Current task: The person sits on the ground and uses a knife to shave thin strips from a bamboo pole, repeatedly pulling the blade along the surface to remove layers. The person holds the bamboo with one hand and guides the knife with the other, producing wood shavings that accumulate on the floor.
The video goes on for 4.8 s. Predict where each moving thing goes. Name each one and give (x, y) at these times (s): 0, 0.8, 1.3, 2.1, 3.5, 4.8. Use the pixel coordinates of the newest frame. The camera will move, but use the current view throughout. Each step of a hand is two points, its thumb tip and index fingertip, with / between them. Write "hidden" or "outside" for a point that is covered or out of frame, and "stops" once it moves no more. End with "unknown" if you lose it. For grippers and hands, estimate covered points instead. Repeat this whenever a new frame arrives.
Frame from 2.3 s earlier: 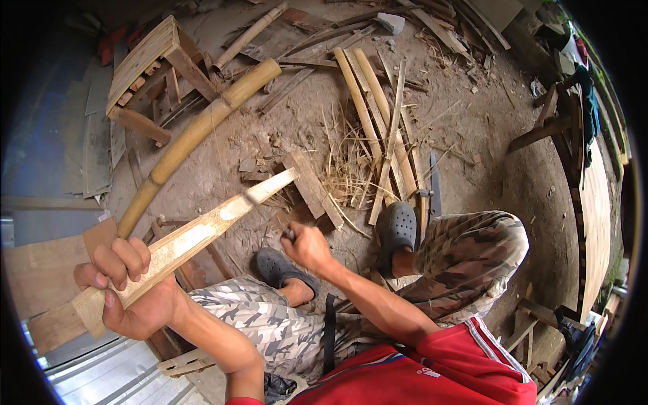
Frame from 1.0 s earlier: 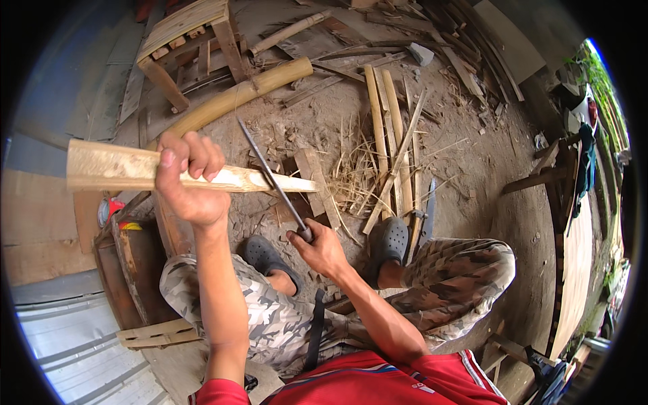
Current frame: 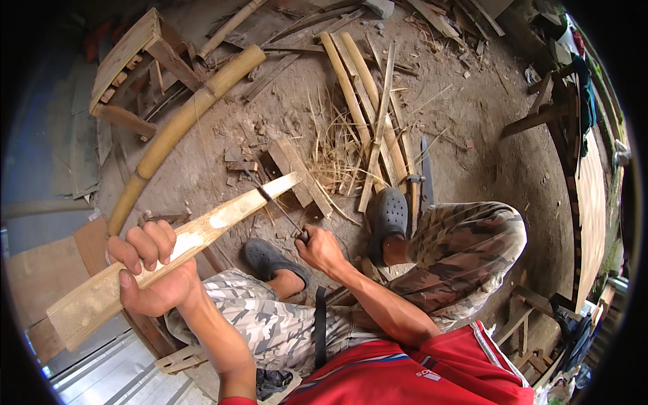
flat split bamboo slat: (208, 227) (203, 222) (205, 221) (205, 214) (199, 217) (210, 222)
long knife with dark handle: (281, 210) (276, 207) (234, 218) (271, 207) (251, 202) (230, 217)
left hand: (122, 277)/(137, 267) (111, 257)/(124, 254) (110, 255)/(122, 254) (104, 247)/(116, 251) (106, 242)/(119, 246) (118, 273)/(125, 264)
right hand: (294, 241)/(301, 243) (294, 239)/(300, 238) (281, 251)/(287, 247) (296, 236)/(301, 235) (292, 233)/(297, 229) (278, 247)/(284, 246)

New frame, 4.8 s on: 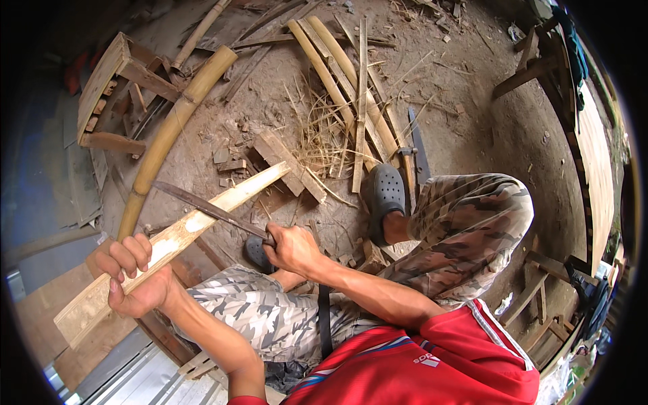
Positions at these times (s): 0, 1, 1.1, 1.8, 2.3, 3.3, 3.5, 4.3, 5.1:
flat split bamboo slat: (194, 223) (190, 224) (191, 223) (188, 217) (184, 218) (176, 225) (177, 229) (189, 240) (186, 238)
long knife with dark handle: (223, 215) (240, 205) (248, 204) (272, 200) (303, 184) (223, 200) (205, 207) (230, 213) (201, 225)
left hand: (113, 283)/(120, 275) (113, 277)/(121, 269) (112, 275)/(121, 268) (103, 263)/(113, 263) (101, 261)/(112, 261) (103, 260)/(115, 258) (110, 265)/(121, 263) (132, 279)/(140, 273) (122, 279)/(132, 275)
right hand: (274, 238)/(281, 236) (288, 229)/(293, 227) (287, 230)/(291, 228) (296, 221)/(302, 220) (320, 207)/(322, 208) (266, 236)/(274, 232) (254, 246)/(264, 241) (276, 251)/(282, 247) (259, 265)/(268, 258)

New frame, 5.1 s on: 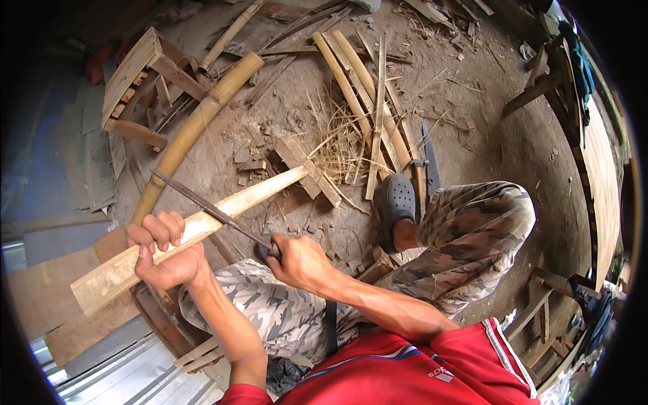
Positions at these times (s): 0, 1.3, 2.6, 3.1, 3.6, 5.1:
flat split bamboo slat: (211, 220) (218, 207) (194, 209) (200, 210) (201, 214) (205, 226)
long knife with dark handle: (221, 217) (245, 209) (301, 195) (239, 208) (228, 212) (230, 218)
left hand: (143, 250)/(153, 250) (143, 218)/(155, 225) (141, 231)/(149, 227) (153, 243)/(158, 236) (152, 245)/(158, 240) (158, 261)/(163, 256)
right hand: (273, 259)/(281, 254) (295, 253)/(301, 247) (315, 232)/(327, 235) (282, 250)/(291, 246) (275, 253)/(282, 250) (276, 251)/(285, 248)

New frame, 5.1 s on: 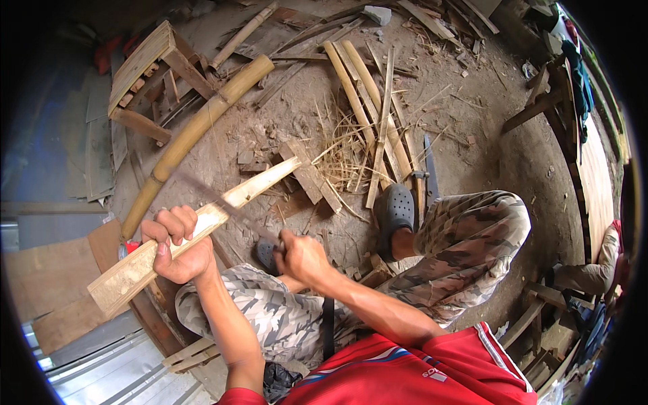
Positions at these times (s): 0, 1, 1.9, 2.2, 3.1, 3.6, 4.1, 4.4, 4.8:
flat split bamboo slat: (215, 215) (223, 205) (182, 188) (172, 168) (160, 216) (177, 212) (179, 204) (184, 201) (195, 200)
long knife with dark handle: (235, 213) (259, 199) (321, 176) (317, 145) (238, 206) (227, 216) (216, 216) (291, 189) (215, 218)
left hand: (163, 246)/(167, 243) (166, 240)/(170, 238) (122, 215)/(145, 148) (127, 171)/(157, 157) (90, 265)/(115, 229) (90, 274)/(113, 239) (84, 264)/(110, 228) stops
right hand: (279, 250)/(287, 247) (294, 237)/(302, 233) (330, 216)/(338, 219) (333, 202)/(349, 213) (288, 257)/(303, 249) (288, 257)/(298, 249) (281, 257)/(293, 252) (318, 226)/(324, 228) (279, 253)/(288, 247)

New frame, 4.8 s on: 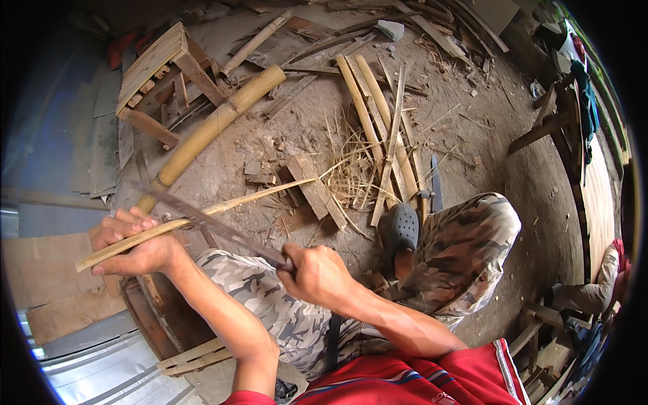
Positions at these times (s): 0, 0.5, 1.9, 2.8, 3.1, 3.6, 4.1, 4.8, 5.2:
flat split bamboo slat: (206, 213) (207, 209) (201, 206) (216, 199) (227, 197) (222, 198) (208, 205) (213, 205) (221, 196)
long knife with dark handle: (223, 230) (338, 203) (299, 206) (323, 206) (326, 204) (300, 208) (227, 220) (249, 215) (337, 202)
left hand: (91, 274)/(117, 232) (91, 270)/(118, 229) (90, 264)/(124, 227) (84, 261)/(124, 220) (85, 262)/(124, 215) (84, 258)/(120, 222) (84, 265)/(117, 229) (86, 268)/(120, 232) (83, 257)/(121, 219)
right hand: (286, 268)/(295, 263) (353, 236)/(360, 240) (317, 239)/(324, 241) (334, 235)/(339, 236) (341, 235)/(347, 237) (311, 234)/(317, 236) (284, 258)/(293, 252) (298, 251)/(303, 251) (351, 231)/(355, 234)

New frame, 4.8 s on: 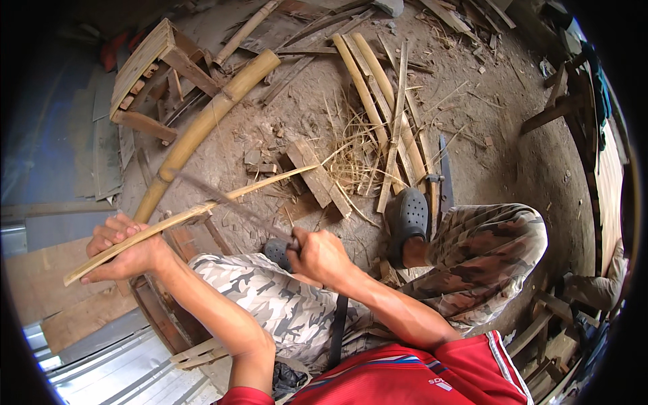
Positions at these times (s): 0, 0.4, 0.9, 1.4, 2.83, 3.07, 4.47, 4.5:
flat split bamboo slat: (200, 209) (206, 199) (201, 203) (207, 200) (195, 214) (191, 215) (204, 223) (203, 222)
long knife with dark handle: (243, 212) (341, 189) (220, 213) (257, 202) (336, 195) (330, 186) (249, 217) (241, 220)
left hand: (83, 285)/(110, 247) (78, 277)/(108, 236) (77, 281)/(105, 240) (77, 278)/(105, 243) (93, 286)/(91, 223) (88, 268)/(83, 208) (87, 284)/(108, 254) (87, 284)/(107, 254)
right hand: (297, 247)/(302, 246) (356, 218)/(361, 222) (279, 252)/(288, 250) (305, 235)/(310, 233) (348, 228)/(354, 229) (338, 218)/(345, 219) (297, 258)/(307, 255) (294, 262)/(304, 258)

